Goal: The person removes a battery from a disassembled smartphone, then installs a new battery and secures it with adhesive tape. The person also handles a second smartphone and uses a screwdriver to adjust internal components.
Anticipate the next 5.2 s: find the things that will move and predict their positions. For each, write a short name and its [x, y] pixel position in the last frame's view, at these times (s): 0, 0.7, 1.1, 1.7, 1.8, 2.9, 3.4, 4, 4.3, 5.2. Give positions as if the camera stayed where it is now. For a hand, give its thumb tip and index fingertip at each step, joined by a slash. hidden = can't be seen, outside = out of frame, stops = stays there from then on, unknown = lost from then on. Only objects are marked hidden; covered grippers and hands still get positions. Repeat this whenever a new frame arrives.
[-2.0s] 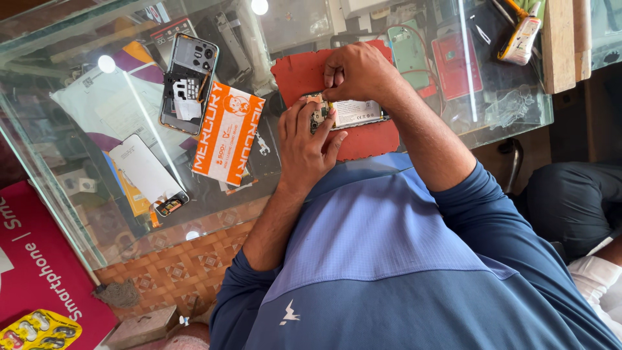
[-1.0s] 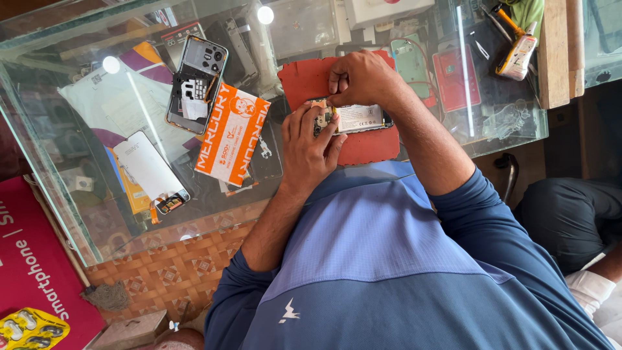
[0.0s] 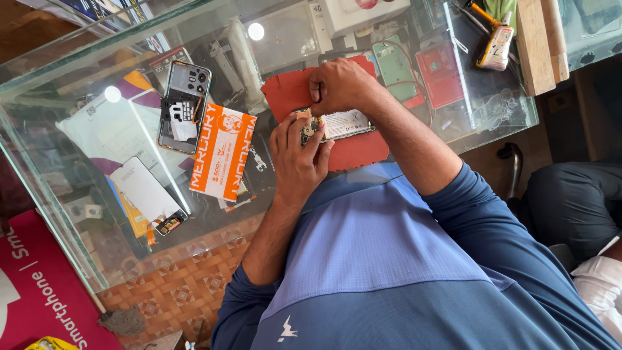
opened smartphone with exposed battery: [335, 124] [335, 123] [334, 120] [332, 120] [334, 120] [330, 112] [353, 94] [354, 111] [349, 115] [350, 118]
left hand: [331, 141]/[321, 124] [315, 140]/[311, 119] [299, 145]/[308, 132] [305, 140]/[309, 128] [311, 140]/[309, 128] [331, 155]/[291, 76] [351, 80]/[350, 76] [355, 88]/[351, 87] [348, 92]/[343, 87] [351, 99]/[345, 92]
right hand: [319, 112]/[322, 100] [318, 107]/[323, 99] [318, 126]/[318, 97] [316, 130]/[317, 97] [317, 125]/[317, 93] [358, 120]/[348, 104] [373, 120]/[372, 106] [370, 111]/[368, 115] [364, 116]/[362, 118] [366, 122]/[365, 122]

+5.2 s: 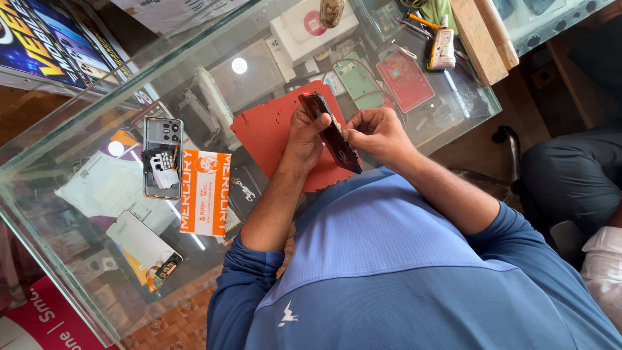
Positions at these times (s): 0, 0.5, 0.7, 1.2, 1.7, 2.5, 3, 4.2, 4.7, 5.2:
opened smartphone with exposed battery: [330, 133] [333, 131] [335, 132] [336, 131] [337, 131] [337, 131] [337, 131] [328, 121] stops
left hand: [328, 116]/[322, 112] [328, 115]/[325, 112] [328, 114]/[325, 112] [331, 112]/[328, 109] [334, 112]/[330, 109] [334, 113]/[329, 109] [333, 112]/[330, 110] [325, 100]/[323, 97] [326, 101]/[319, 96] [331, 105]/[324, 94]
right hand: [346, 134]/[345, 134] [347, 132]/[346, 133] [347, 133]/[345, 133] [351, 131]/[350, 132] [353, 129]/[352, 132] [352, 130]/[353, 132] [352, 129]/[352, 133] [344, 133]/[348, 114] [350, 118]/[353, 121] [353, 121]/[353, 119]

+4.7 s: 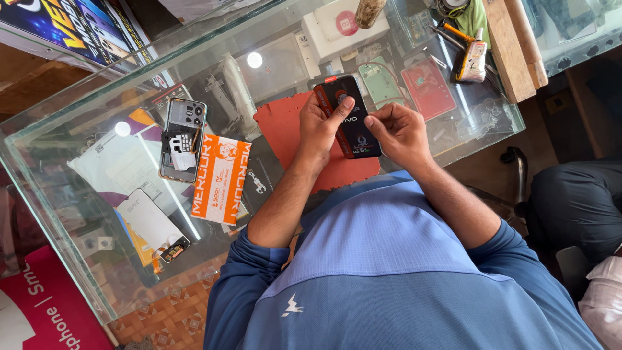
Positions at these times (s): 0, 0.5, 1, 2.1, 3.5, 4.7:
opened smartphone with exposed battery: [348, 118] [350, 120] [357, 125] [369, 119] [363, 124] [367, 121]
left hand: [350, 99]/[343, 94] [355, 103]/[348, 92] [363, 110]/[355, 93] [333, 106]/[342, 79] [337, 110]/[343, 94] [300, 91]/[315, 107]
right hand: [370, 119]/[373, 122] [374, 122]/[374, 121] [396, 102]/[381, 122] [370, 126]/[379, 110] [367, 132]/[377, 117] [374, 128]/[382, 113]

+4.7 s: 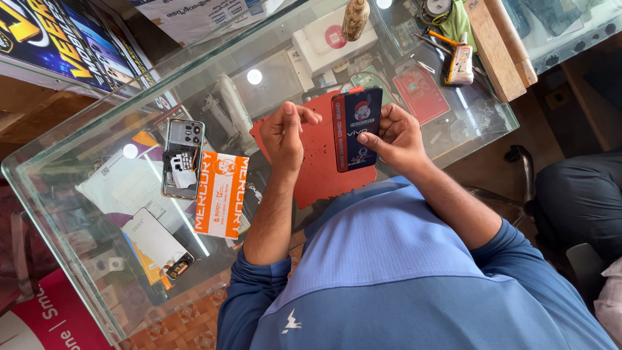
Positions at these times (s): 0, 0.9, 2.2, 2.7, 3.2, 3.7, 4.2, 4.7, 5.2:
opened smartphone with exposed battery: [357, 129] [368, 116] [322, 140] [327, 140] [330, 140] [332, 141] stops
orange and white Mercury box: [221, 194] [221, 194] [221, 194] [221, 194] [221, 194] [221, 194] [221, 194] [221, 203] [237, 194]
left hand: [289, 105]/[304, 119] [351, 139]/[349, 99] [306, 175]/[300, 131] [313, 164]/[309, 132] [320, 169]/[311, 133] [325, 164]/[306, 131] [323, 175]/[297, 142] [266, 189]/[221, 180] [276, 182]/[235, 166]
right hand: [363, 136]/[370, 120] [371, 118]/[368, 106] [324, 161]/[317, 149] [330, 164]/[321, 148] [413, 97]/[419, 75] [415, 92]/[421, 66] [414, 90]/[414, 81] [417, 96]/[413, 83] [406, 96]/[406, 86]

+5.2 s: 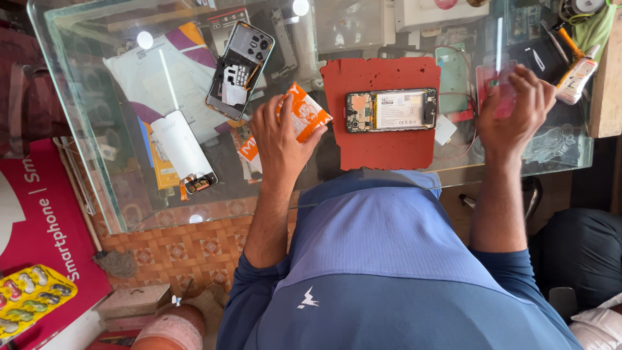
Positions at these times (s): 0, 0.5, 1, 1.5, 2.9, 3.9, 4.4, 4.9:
phone back cover with camera cutouts: [240, 70] [240, 70] [240, 70] [240, 70] [237, 74] [383, 88] [485, 112] [504, 114]
black inner phone cover plate with white patches: [233, 83] [233, 83] [233, 83] [233, 83] [231, 88] [367, 106] [481, 126] [506, 124]
orange and white Mercury box: [283, 127] [278, 116] [272, 114] [281, 117] [278, 106] stops
left hand: [323, 129]/[288, 95] [321, 98]/[312, 67] [301, 113]/[287, 94] [291, 134]/[284, 105] [249, 100]/[203, 65] [381, 124]/[351, 74] [455, 157]/[433, 92] [398, 137]/[381, 81]
right hand: [498, 90]/[506, 79] [429, 119]/[437, 104] [421, 127]/[431, 117] [331, 152]/[361, 162] [338, 157]/[357, 163] [398, 127]/[403, 98] [506, 113]/[505, 95] [525, 118]/[539, 104]

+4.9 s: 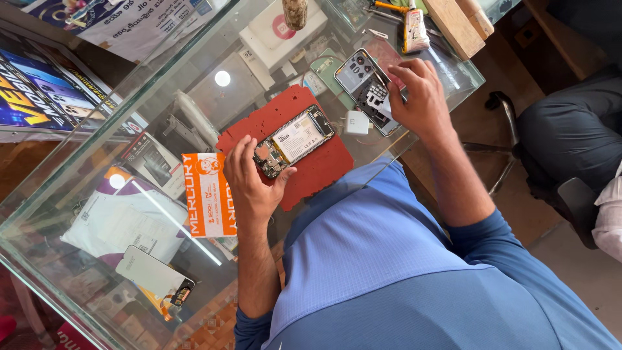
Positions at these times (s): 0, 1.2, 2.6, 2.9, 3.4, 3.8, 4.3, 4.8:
opened smartphone with exposed battery: [294, 141] [290, 146] [274, 150] stops
phone back cover with camera cutouts: [371, 92] [362, 93] [354, 96] [350, 91] [343, 94] [343, 99] [353, 87] [362, 73]
black inner phone cover plate with white patches: [377, 99] [369, 107] [361, 108] [355, 107] [339, 123] stops
left hand: [298, 169]/[252, 139] [288, 164]/[254, 143] [330, 111]/[317, 83] [329, 88]/[319, 50] [317, 78]/[320, 64] [323, 106]/[305, 77] [313, 114]/[294, 87] [302, 123]/[283, 99]
right hand: [388, 86]/[388, 69] [362, 128]/[390, 80] [361, 132]/[383, 88] [360, 125]/[379, 78] [372, 119]/[368, 96] [384, 121]/[368, 101] [392, 113]/[378, 91] [394, 101]/[388, 87]

